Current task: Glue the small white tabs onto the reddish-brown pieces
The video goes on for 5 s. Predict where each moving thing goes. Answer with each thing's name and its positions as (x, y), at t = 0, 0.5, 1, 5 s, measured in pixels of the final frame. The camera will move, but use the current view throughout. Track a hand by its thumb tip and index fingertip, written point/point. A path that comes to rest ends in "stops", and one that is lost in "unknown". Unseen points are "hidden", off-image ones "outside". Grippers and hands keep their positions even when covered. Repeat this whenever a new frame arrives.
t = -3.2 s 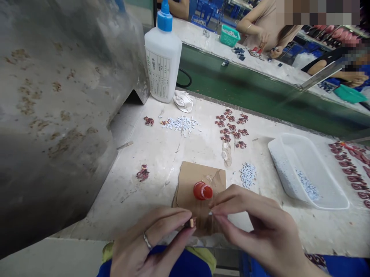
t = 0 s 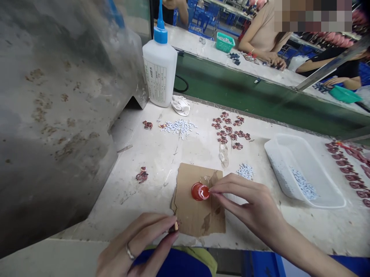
reddish-brown piece: hidden (188, 222) (193, 219) (206, 114)
small white tab: (209, 192) (210, 204) (201, 216) hidden
right hand: (216, 193)/(210, 195) (217, 205)/(213, 210) (205, 217)/(203, 223) (232, 181)/(230, 181)

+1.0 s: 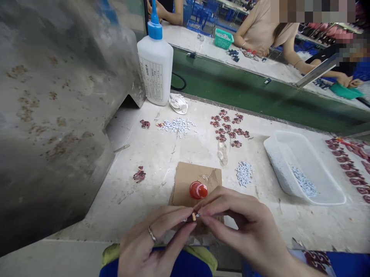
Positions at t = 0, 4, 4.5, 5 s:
reddish-brown piece: (191, 218) (204, 112) stops
reddish-brown piece: hidden hidden (153, 220) (151, 210)
small white tab: hidden (225, 177) (211, 189) (207, 190)
right hand: (202, 216)/(200, 222) (231, 179)/(228, 179) (217, 190)/(213, 193) (217, 191)/(209, 196)

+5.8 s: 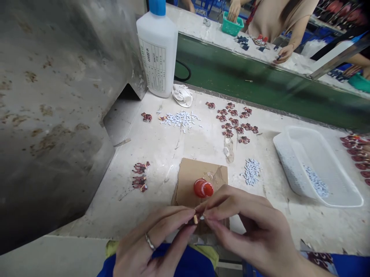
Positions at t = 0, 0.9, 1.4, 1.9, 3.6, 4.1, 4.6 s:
reddish-brown piece: (193, 220) (199, 189) (214, 115) stops
reddish-brown piece: (139, 182) (139, 182) (137, 186) (139, 196) (178, 220) (191, 225) (193, 223)
small white tab: hidden hidden hidden hidden (213, 189) (202, 221) hidden
left hand: (185, 224)/(193, 218) (170, 216)/(165, 198) (141, 194)/(142, 179) (141, 206)/(137, 195) (175, 220)/(184, 214) (189, 227)/(196, 219) (190, 227)/(197, 221)
right hand: (208, 221)/(208, 230) (207, 184)/(202, 182) (223, 118)/(221, 114) (247, 176)/(241, 175) (223, 192)/(214, 195) (207, 222)/(207, 233) (224, 244)/(198, 231)

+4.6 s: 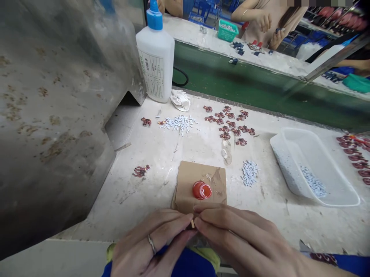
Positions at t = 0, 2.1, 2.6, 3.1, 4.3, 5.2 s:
reddish-brown piece: (191, 224) (213, 106) stops
reddish-brown piece: hidden hidden hidden hidden (155, 216) (180, 220)
small white tab: hidden hidden (233, 170) (229, 173) (212, 189) (209, 208)
right hand: (220, 242)/(196, 231) (239, 179)/(235, 179) (241, 173)/(236, 173) (238, 173)/(235, 175) (217, 191)/(214, 194) (217, 206)/(212, 212)

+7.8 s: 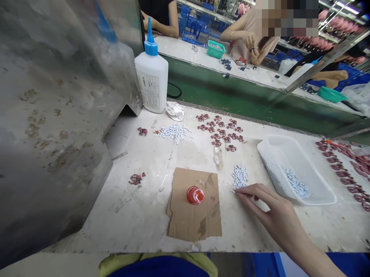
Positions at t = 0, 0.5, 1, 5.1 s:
reddish-brown piece: hidden hidden (165, 230) (240, 133)
small white tab: (234, 191) (228, 193) (202, 194) hidden
right hand: (241, 196)/(238, 195) (232, 194)/(231, 197) (211, 195)/(203, 198) (239, 196)/(236, 195)

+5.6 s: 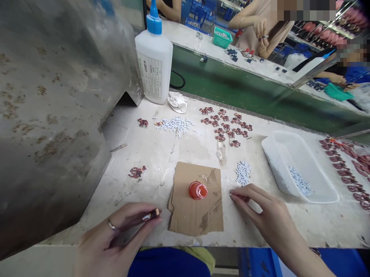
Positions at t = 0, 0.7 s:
reddish-brown piece: (152, 215) (160, 218)
small white tab: (231, 194) (218, 194)
left hand: (158, 218)/(151, 210) (160, 221)/(163, 215)
right hand: (236, 196)/(233, 197) (226, 194)/(223, 199)

